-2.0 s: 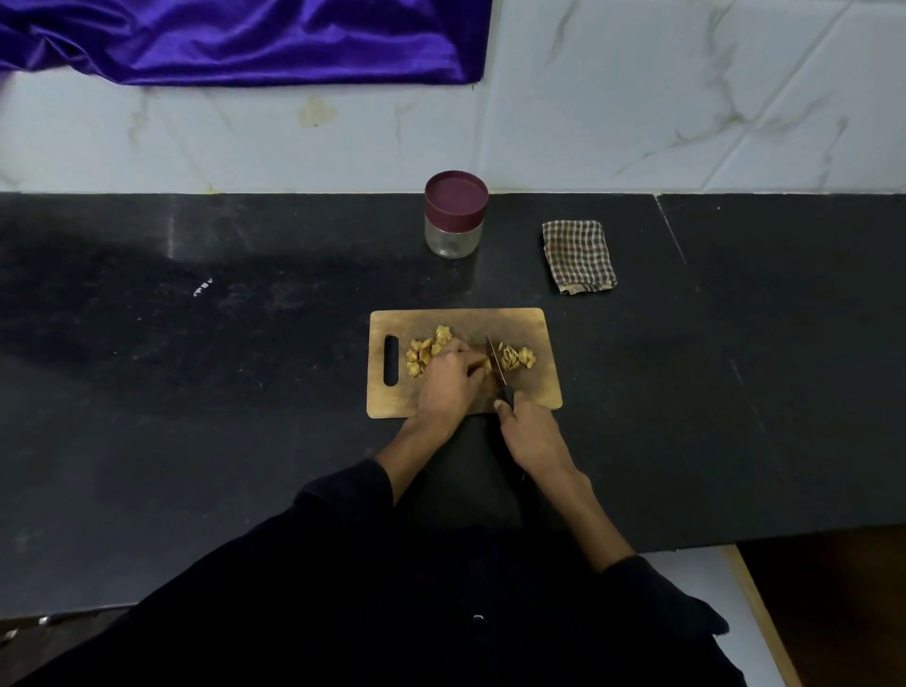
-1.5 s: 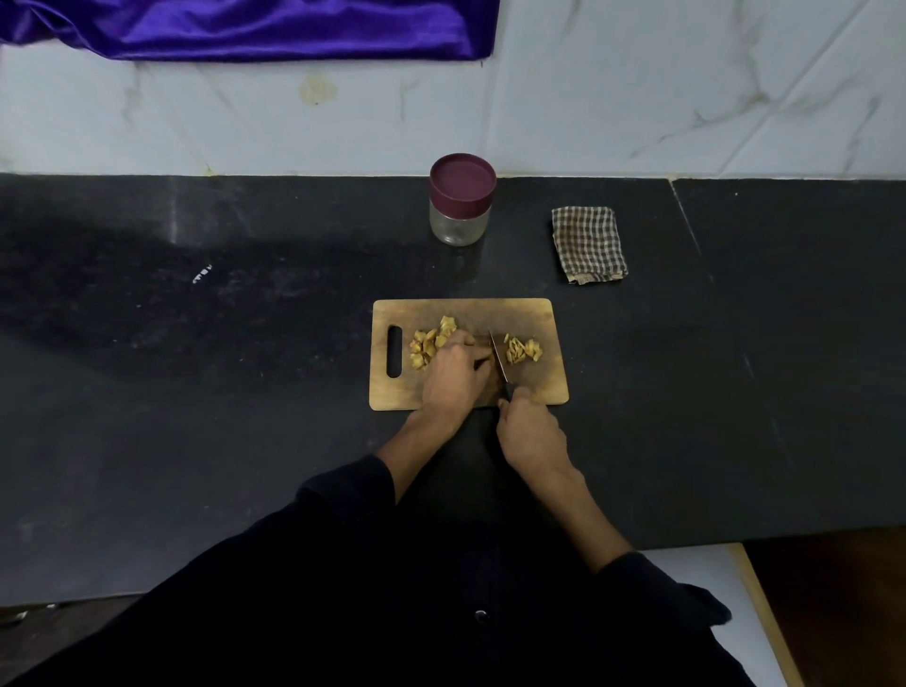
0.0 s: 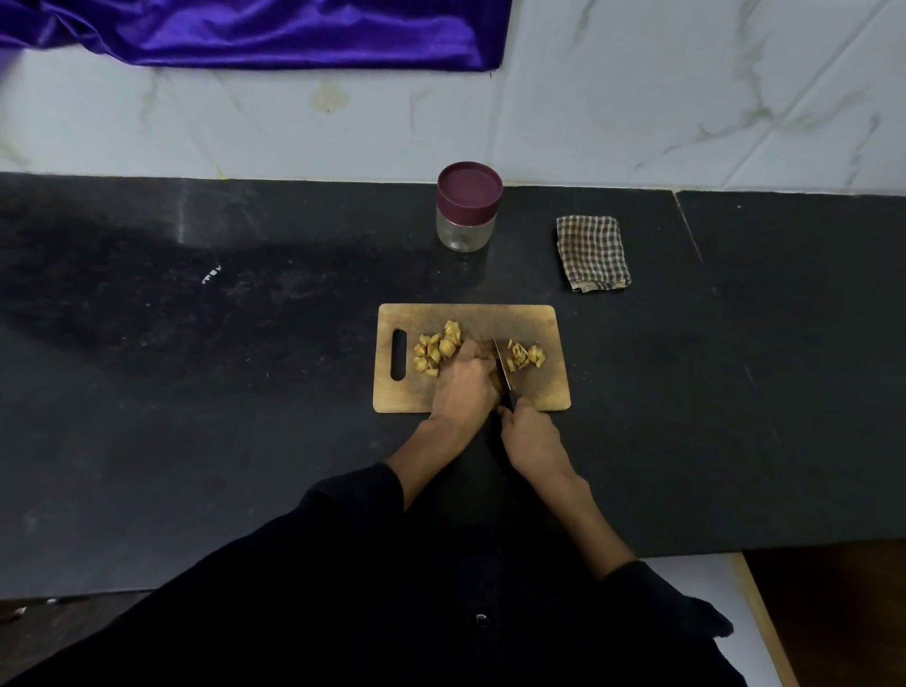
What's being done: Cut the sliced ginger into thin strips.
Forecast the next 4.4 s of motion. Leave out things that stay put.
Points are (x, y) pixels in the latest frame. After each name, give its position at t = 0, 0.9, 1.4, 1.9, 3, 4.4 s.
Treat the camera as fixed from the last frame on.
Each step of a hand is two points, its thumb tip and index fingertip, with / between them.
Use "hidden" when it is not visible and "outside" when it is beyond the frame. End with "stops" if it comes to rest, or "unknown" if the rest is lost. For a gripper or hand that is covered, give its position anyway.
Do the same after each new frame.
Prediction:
left hand: (484, 376)/(495, 365) (481, 383)/(493, 364) (486, 391)/(492, 360) (453, 370)/(471, 345) (420, 373)/(414, 355) (458, 370)/(459, 355)
right hand: (502, 407)/(506, 421) (501, 408)/(506, 420) (503, 405)/(503, 421) (509, 409)/(515, 422) (502, 385)/(505, 394) (506, 386)/(508, 396)

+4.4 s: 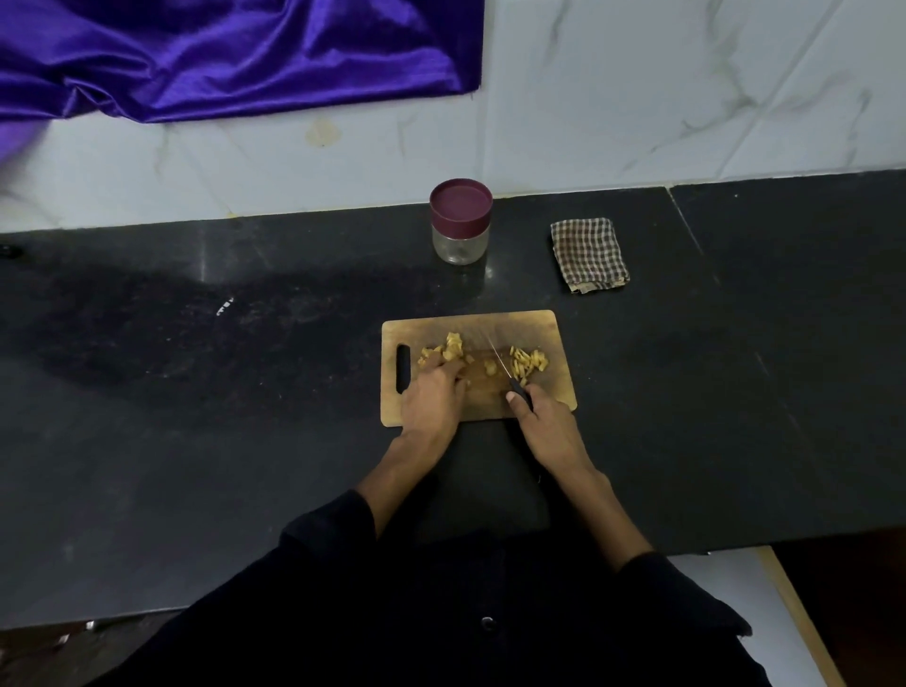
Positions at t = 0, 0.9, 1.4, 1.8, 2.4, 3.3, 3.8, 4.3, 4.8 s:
black-handled knife: (508, 374) (509, 374) (510, 375) (511, 376) (513, 376) (501, 375) (516, 391) (503, 383) (504, 391)
left hand: (462, 378)/(462, 364) (448, 363)/(446, 357) (466, 361)/(466, 355) (487, 362)/(491, 348) (483, 368)/(488, 351) (483, 370)/(487, 364) stops
right hand: (510, 390)/(514, 401) (509, 391)/(514, 403) (511, 390)/(515, 397) (513, 391)/(516, 401) (514, 400)/(513, 410) (501, 398)/(506, 404) (517, 415)/(522, 425) (502, 405)/(508, 415) (503, 418)/(510, 423)

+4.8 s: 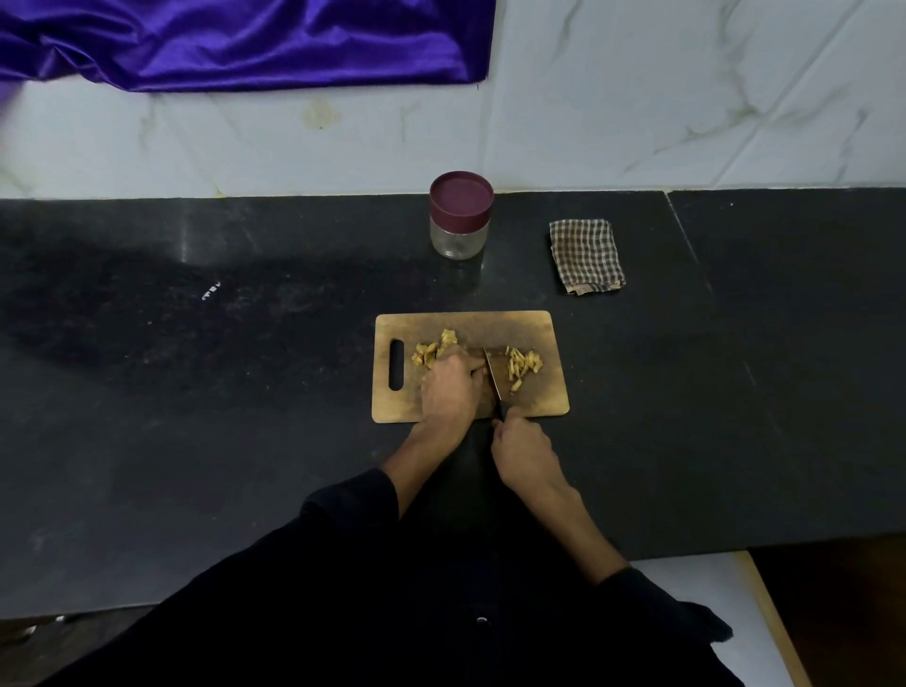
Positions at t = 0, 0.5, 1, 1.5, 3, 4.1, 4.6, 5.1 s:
black-handled knife: (497, 391) (509, 386) (494, 384) (492, 387) (499, 386) (525, 365) (504, 379) (502, 374)
left hand: (477, 369)/(480, 361) (474, 368)/(477, 355) (479, 384)/(483, 366) (475, 389)/(482, 368) (477, 398)/(484, 367) (458, 397)/(470, 365) (441, 384)/(457, 368) (442, 361)/(432, 346)
right hand: (496, 418)/(502, 423) (505, 409)/(507, 424) (494, 408)/(498, 416) (498, 412)/(502, 413) (497, 411)/(500, 422) (525, 389)/(530, 399) (505, 396)/(511, 404) (501, 397)/(505, 408)

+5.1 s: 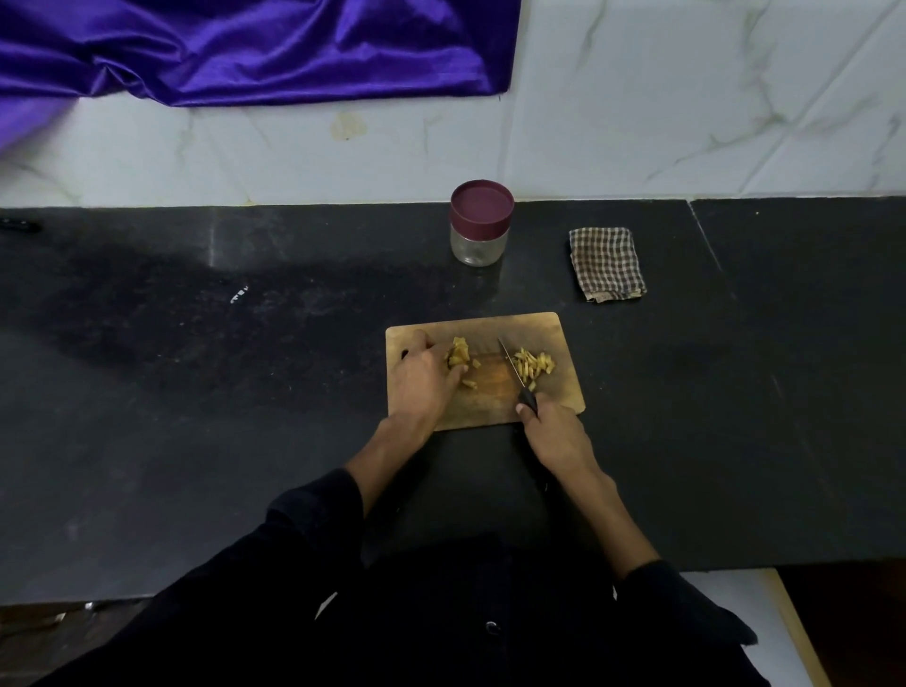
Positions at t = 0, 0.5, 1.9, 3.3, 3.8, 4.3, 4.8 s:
ginger slice: hidden (456, 360) (496, 374) stops
left hand: (460, 365)/(450, 350) (460, 363)/(459, 361) (490, 379)/(497, 358) (486, 376)/(495, 361) (488, 378)/(494, 361) (488, 376)/(494, 356) (486, 376)/(494, 364)
right hand: (519, 403)/(522, 414) (517, 403)/(520, 411) (512, 406)/(517, 418) (507, 406)/(513, 416) (509, 419)/(515, 422) (508, 410)/(514, 421) (505, 409)/(511, 414)

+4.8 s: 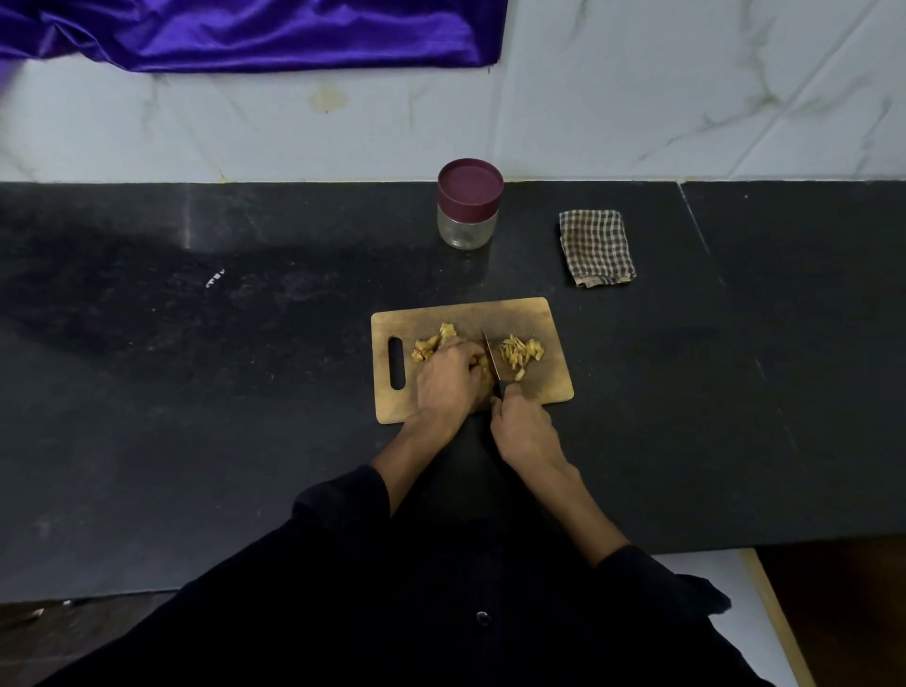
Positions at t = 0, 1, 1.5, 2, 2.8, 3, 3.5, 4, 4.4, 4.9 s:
black-handled knife: (495, 371) (500, 378) (499, 385) (500, 376) (513, 379) (505, 378) (502, 377) (498, 371) (502, 385) (501, 375)
right hand: (494, 397)/(500, 401) (494, 402)/(500, 412) (499, 410)/(506, 417) (498, 398)/(504, 407) (507, 398)/(512, 416) (498, 400)/(504, 415) (496, 397)/(502, 413) (496, 395)/(504, 402) (500, 409)/(509, 414) (497, 397)/(505, 413)

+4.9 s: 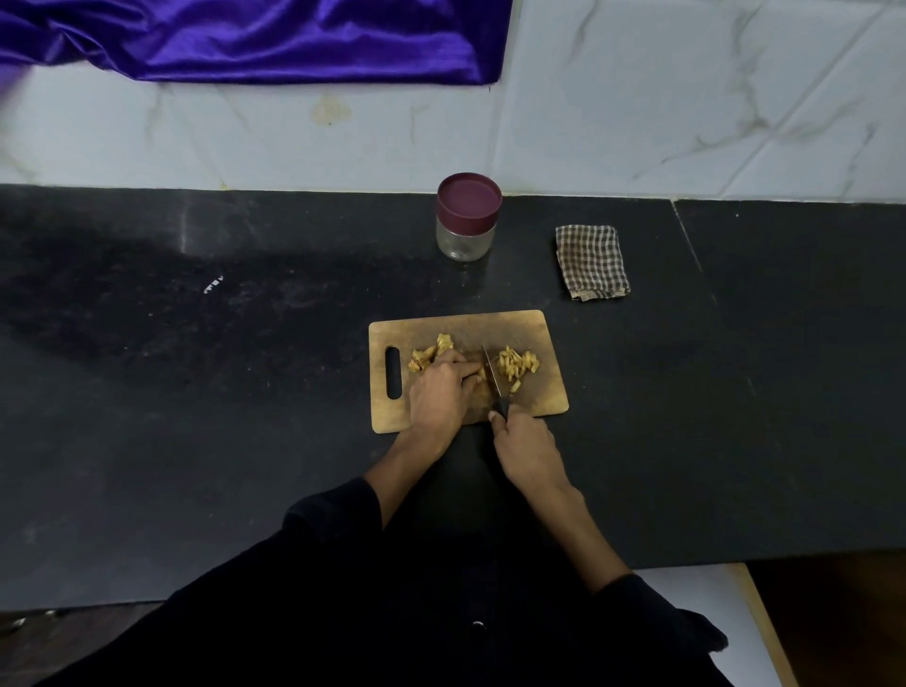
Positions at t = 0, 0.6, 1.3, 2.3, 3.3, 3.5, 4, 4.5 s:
ginger slice: (481, 374) (481, 375) (481, 372) (480, 376) (479, 377) (477, 377) (473, 374) (461, 376)

